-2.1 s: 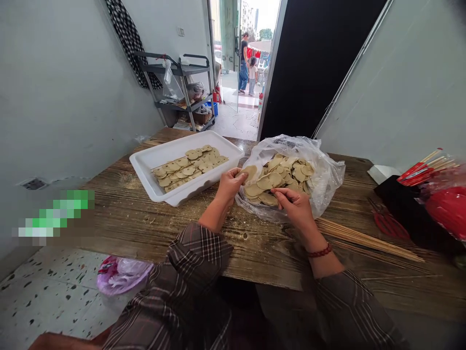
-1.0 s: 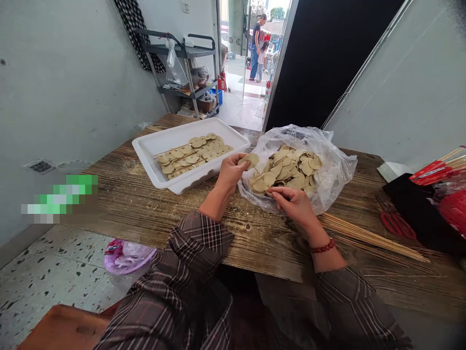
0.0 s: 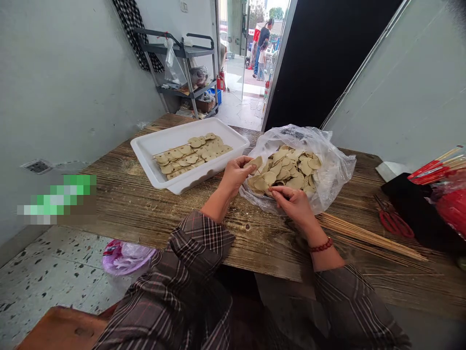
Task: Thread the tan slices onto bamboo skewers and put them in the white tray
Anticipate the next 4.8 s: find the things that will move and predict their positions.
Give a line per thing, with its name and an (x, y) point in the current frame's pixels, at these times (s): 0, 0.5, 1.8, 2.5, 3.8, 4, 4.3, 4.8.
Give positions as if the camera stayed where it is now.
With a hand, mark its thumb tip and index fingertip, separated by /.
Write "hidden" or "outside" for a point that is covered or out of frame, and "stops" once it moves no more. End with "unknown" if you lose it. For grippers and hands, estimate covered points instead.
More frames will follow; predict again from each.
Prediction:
bamboo skewer with tan slices: (262, 182) (262, 181) (264, 180) (269, 178) (261, 177) (263, 176) (268, 177) (283, 171)
round tan slice: (254, 164) (251, 164) (256, 167) (263, 166) (257, 160) (261, 164) (267, 169) (282, 169)
left hand: (259, 166)/(257, 164) (254, 162)/(252, 161) (259, 167)/(256, 164) (265, 168)/(261, 168) (260, 159)/(260, 159) (264, 163)/(264, 161) (272, 169)/(273, 168) (259, 170)/(258, 170)
right hand: (273, 192)/(267, 192) (274, 191)/(269, 189) (274, 191)/(269, 191) (276, 188)/(270, 188) (271, 190)/(266, 189) (272, 190)/(267, 189) (273, 188)/(269, 191) (291, 179)/(285, 181)

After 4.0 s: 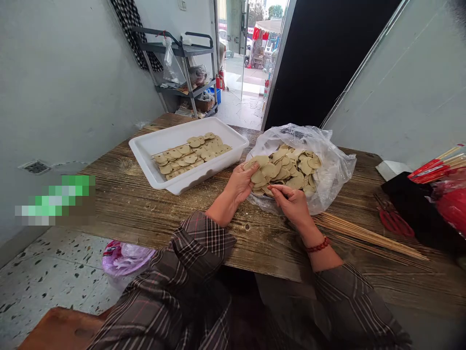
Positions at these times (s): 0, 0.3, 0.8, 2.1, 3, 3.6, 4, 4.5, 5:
bamboo skewer with tan slices: (263, 176) (267, 177) (283, 171) (269, 180) (267, 184) stops
round tan slice: (261, 163) (267, 169) (282, 169) (266, 174) (263, 181) stops
left hand: (263, 163)/(264, 161) (271, 169)/(272, 167) (259, 169)/(258, 170) (252, 165)/(247, 159) (248, 161)/(245, 160) (250, 162)/(248, 161) (253, 164)/(250, 163) (249, 159)/(244, 160) (252, 162)/(246, 163)
right hand: (272, 190)/(266, 189) (272, 188)/(268, 191) (290, 179)/(285, 181) (279, 190)/(274, 193) (279, 196)/(276, 199) (279, 196)/(275, 200) (278, 195)/(274, 198) stops

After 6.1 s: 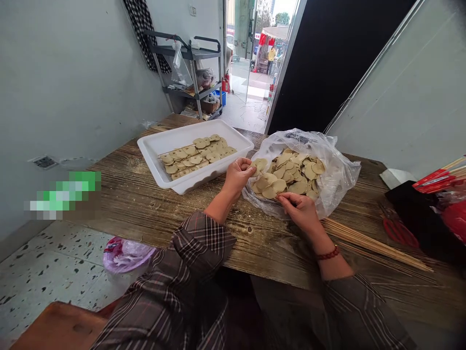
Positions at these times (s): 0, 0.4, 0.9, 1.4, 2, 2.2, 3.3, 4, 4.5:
bamboo skewer with tan slices: (269, 184) (272, 183) (272, 182) (271, 180) (266, 179) (261, 177) (282, 171) (291, 170) (288, 169)
round tan slice: (259, 165) (264, 167) (265, 167) (267, 164) (261, 164) (255, 161) (279, 161) (289, 158) (285, 160)
left hand: (258, 168)/(253, 165) (265, 168)/(259, 167) (268, 171)/(264, 171) (266, 168)/(267, 168) (262, 163)/(268, 161) (257, 160)/(262, 158) (260, 161)/(262, 161) (259, 184)/(263, 183) (262, 180)/(260, 180)
right hand: (279, 198)/(275, 200) (281, 196)/(276, 198) (281, 196)/(276, 197) (282, 195)/(277, 197) (274, 197)/(270, 198) (274, 198)/(269, 198) (290, 189)/(285, 192) (298, 186)/(291, 187) (296, 187)/(290, 189)

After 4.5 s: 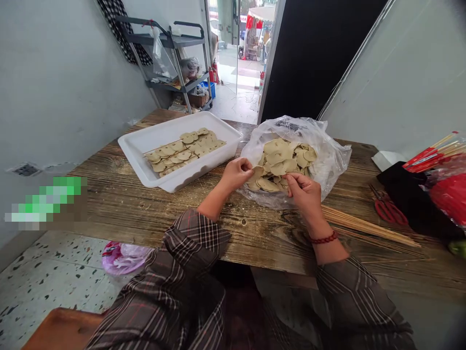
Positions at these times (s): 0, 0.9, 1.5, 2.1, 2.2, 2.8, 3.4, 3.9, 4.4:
bamboo skewer with tan slices: (279, 158) (262, 176) stops
round tan slice: (275, 149) (255, 170) stops
round tan slice: (256, 173) (241, 155) (239, 152) (241, 153) (241, 153) (241, 154) (240, 154) (245, 156) (245, 155)
left hand: (254, 172)/(251, 172) (241, 156)/(238, 150) (237, 153)/(234, 148) (239, 156)/(238, 152) (240, 156)/(239, 152) (241, 155)/(238, 153) (239, 153)/(235, 153) (243, 156)/(239, 155) (243, 157)/(239, 155)
right hand: (287, 175)/(281, 178) (281, 190)/(276, 195) (278, 192)/(275, 197) (278, 192)/(274, 196) (278, 192)/(274, 196) (278, 191)/(274, 194) stops

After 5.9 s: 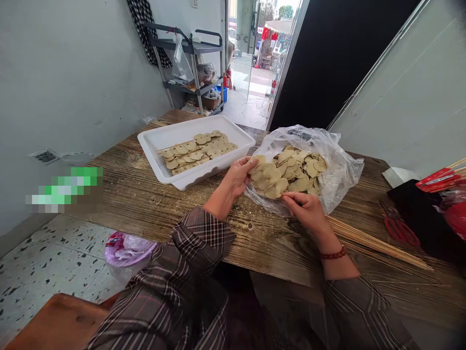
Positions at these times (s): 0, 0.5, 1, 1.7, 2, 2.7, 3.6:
bamboo skewer with tan slices: (269, 179) (271, 175) (268, 177) (265, 175) (264, 176) (268, 174) (207, 134)
round tan slice: (258, 163) (262, 159) (258, 161) (255, 159) (255, 161) (261, 160) (184, 122)
left hand: (261, 160)/(258, 161) (262, 159)/(263, 159) (260, 156)/(265, 158) (259, 158)/(265, 159) (256, 157)/(264, 157) (267, 166)/(268, 166) unknown
right hand: (283, 199)/(278, 199) (286, 196)/(280, 197) (282, 198)/(276, 198) (280, 198)/(274, 197) (279, 197)/(274, 197) (280, 196)/(276, 196) (188, 139)/(200, 145)

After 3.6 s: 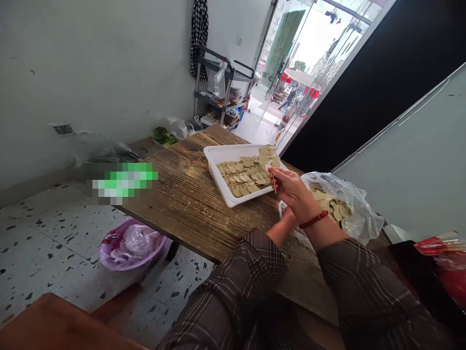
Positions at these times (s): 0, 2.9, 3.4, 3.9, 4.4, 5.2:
bamboo skewer with tan slices: (269, 162) (251, 169) (256, 163) stops
bare bamboo skewer: hidden hidden hidden hidden (380, 282) (336, 224)
right hand: (268, 167)/(271, 173) (242, 174)/(238, 177) (323, 198)/(315, 194) (380, 272)/(369, 265) (352, 277)/(348, 279) (346, 232)/(339, 231)

